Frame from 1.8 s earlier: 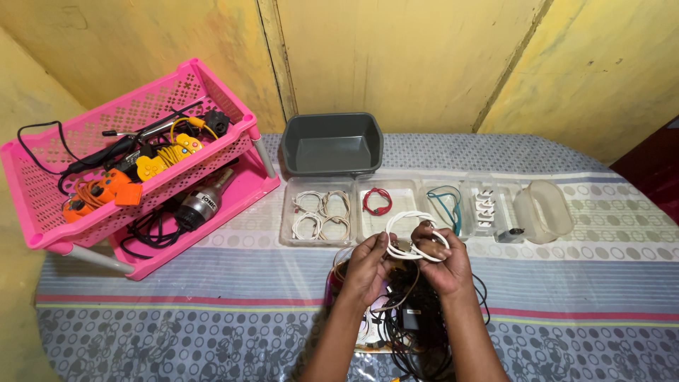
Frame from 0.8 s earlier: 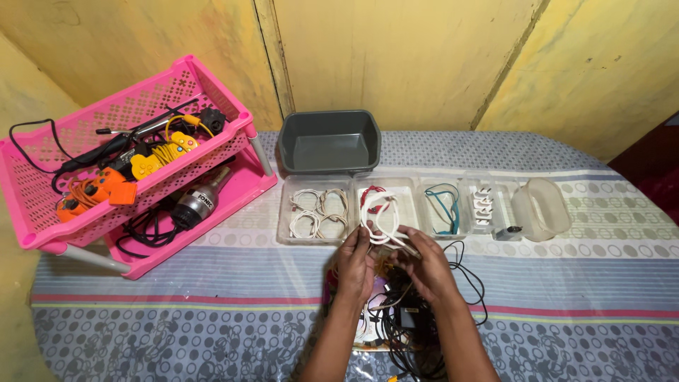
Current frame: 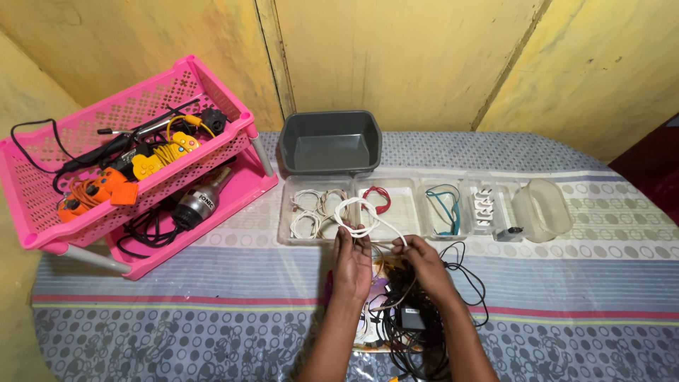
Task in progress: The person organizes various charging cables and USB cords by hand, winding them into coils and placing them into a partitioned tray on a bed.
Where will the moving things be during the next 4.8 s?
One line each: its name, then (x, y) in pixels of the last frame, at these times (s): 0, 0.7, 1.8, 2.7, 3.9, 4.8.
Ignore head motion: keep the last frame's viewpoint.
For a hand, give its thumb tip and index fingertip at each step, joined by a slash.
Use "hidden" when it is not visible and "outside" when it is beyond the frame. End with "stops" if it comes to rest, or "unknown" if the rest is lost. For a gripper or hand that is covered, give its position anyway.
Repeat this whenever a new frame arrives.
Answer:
thick white USB cable: (359, 219) (390, 220) (401, 224) (315, 210) (328, 227) (332, 225)
pale pink USB cable: (378, 278) (378, 278) (378, 278) (354, 268) (360, 272) (373, 267)
left hand: (343, 232)/(347, 222) (373, 237)/(382, 233) (372, 239)/(378, 237) (299, 205)/(297, 205) (324, 226)/(321, 217) (351, 239)/(355, 241)
right hand: (406, 247)/(396, 243) (407, 234)/(397, 230) (391, 242)/(396, 236) (374, 241)/(370, 239) (354, 245)/(353, 240) (394, 241)/(387, 234)

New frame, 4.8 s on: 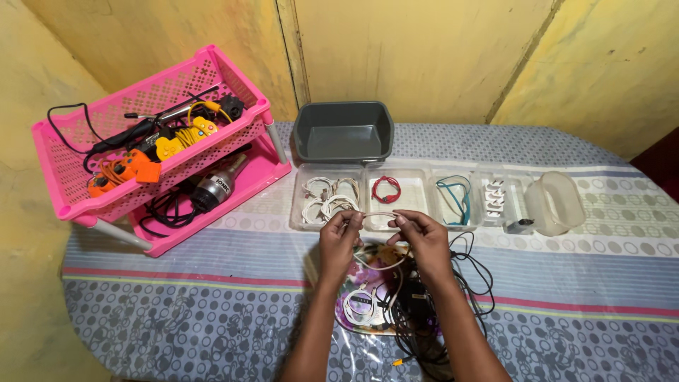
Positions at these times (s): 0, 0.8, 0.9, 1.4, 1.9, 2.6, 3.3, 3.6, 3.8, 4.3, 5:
pale pink USB cable: (380, 241) (399, 245) (397, 244) (409, 255) (370, 232) (394, 219) (380, 219) (377, 217) (375, 218) (378, 220) (377, 234)
left hand: (359, 217)/(363, 218) (386, 230)/(396, 235) (385, 228)/(392, 235) (330, 198)/(342, 199) (342, 181)/(364, 187) (396, 221)/(408, 225) (351, 191)/(357, 208) (344, 191)/(346, 206) (342, 193)/(344, 204) (327, 188)/(333, 208) (243, 198)/(242, 210)
right hand: (401, 219)/(395, 213) (411, 226)/(408, 221) (410, 229)/(406, 229) (446, 220)/(448, 235) (375, 250)/(372, 253) (403, 207)/(401, 204) (389, 243)/(392, 230) (402, 248)/(400, 244) (408, 247)/(404, 244) (432, 230)/(432, 223) (517, 215)/(512, 222)

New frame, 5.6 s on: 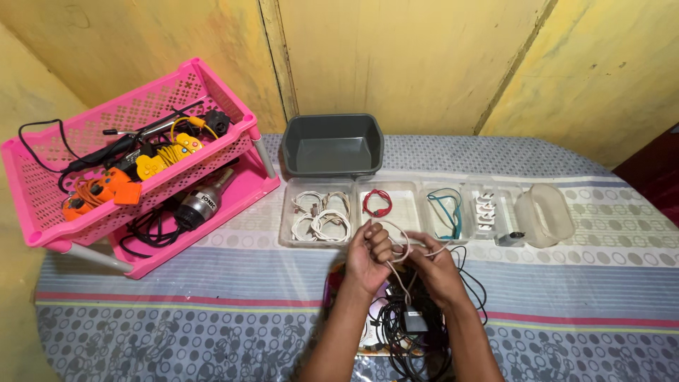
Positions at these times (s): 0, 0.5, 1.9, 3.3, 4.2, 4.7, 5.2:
pale pink USB cable: (399, 249) (392, 249) (395, 241) (381, 227) (396, 252) (386, 242) (380, 242)
left hand: (368, 220)/(367, 236) (370, 225)/(380, 238) (347, 220)/(351, 236) (321, 209)/(330, 227) (306, 222)/(317, 234) (351, 214)/(357, 228) (355, 212)/(363, 228)
right hand: (410, 248)/(402, 243) (409, 245)/(398, 245) (494, 221)/(491, 215) (472, 228)/(477, 225) (551, 223)/(539, 210) (461, 234)/(444, 246) (420, 266)/(408, 271)

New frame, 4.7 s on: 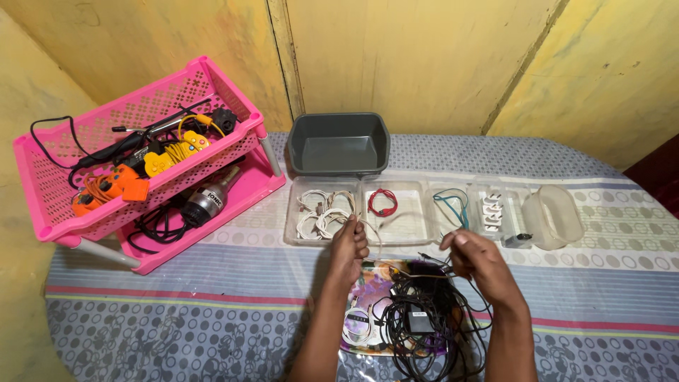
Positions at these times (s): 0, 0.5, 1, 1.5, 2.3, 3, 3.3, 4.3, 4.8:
pale pink USB cable: (387, 244) (381, 244) (407, 265) (398, 252) (398, 254) (404, 238) (393, 242) (401, 254) (407, 246)
left hand: (352, 216)/(358, 230) (356, 214)/(364, 230) (400, 232)/(398, 251) (323, 225)/(317, 241) (403, 231)/(400, 244) (377, 219)/(388, 229) (320, 212)/(326, 223) (395, 233)/(399, 249) (389, 240)/(390, 260)
right hand: (461, 237)/(445, 249) (420, 268)/(409, 273) (416, 239)/(401, 247) (534, 246)/(532, 234) (409, 237)/(409, 228) (428, 212)/(421, 213) (519, 204)/(508, 196) (411, 219)/(401, 235) (436, 211)/(422, 217)

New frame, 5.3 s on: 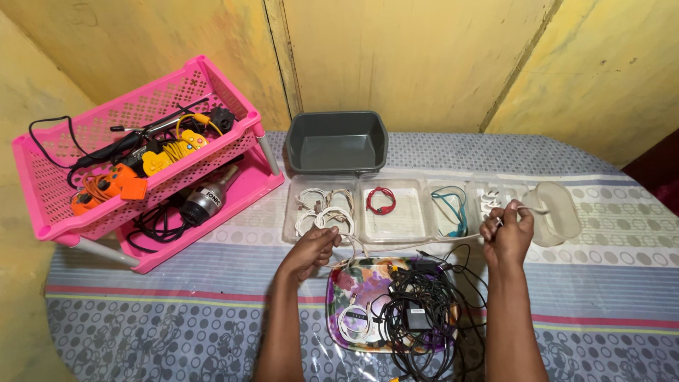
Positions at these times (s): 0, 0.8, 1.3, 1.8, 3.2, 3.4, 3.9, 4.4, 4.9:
pale pink USB cable: (387, 249) (392, 244) (397, 208) (390, 220) (406, 241) (404, 245) (403, 245) (399, 248) (405, 240)
left hand: (336, 227)/(334, 246) (354, 239)/(354, 256) (366, 214)/(368, 221) (351, 218)/(352, 219) (373, 227)/(389, 221) (374, 226)/(386, 218) (375, 228)/(391, 221) (359, 219)/(378, 214) (352, 218)/(365, 204)
right hand: (515, 204)/(511, 202) (522, 196)/(520, 183) (439, 216)/(432, 215) (452, 205)/(443, 201) (434, 218)/(451, 225) (426, 229)/(442, 230) (412, 229)/(433, 233) (429, 241)/(444, 242) (474, 234)/(473, 236)

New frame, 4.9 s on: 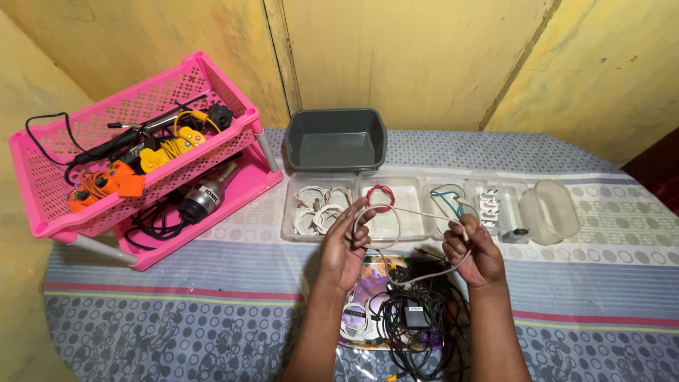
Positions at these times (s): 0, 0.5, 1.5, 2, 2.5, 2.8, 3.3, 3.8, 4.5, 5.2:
pale pink USB cable: (404, 236) (409, 240) (394, 243) (398, 234) (397, 239) (394, 236) (393, 242) (394, 231) (399, 224) (393, 222)
left hand: (351, 213)/(364, 199) (372, 224)/(386, 215) (379, 229)/(389, 220) (375, 226)/(391, 235) (379, 232)/(390, 229) (382, 227)/(387, 225) (377, 227)/(385, 225) (369, 219)/(380, 214) (360, 219)/(368, 213) (363, 226)/(372, 216)
right hand: (474, 230)/(473, 231) (481, 215)/(480, 217) (397, 236)/(401, 219) (411, 222)/(410, 213) (429, 213)/(431, 205) (429, 215)/(432, 205) (418, 219)/(420, 209) (422, 221)/(410, 212) (446, 218)/(434, 208) (420, 223)/(418, 215)

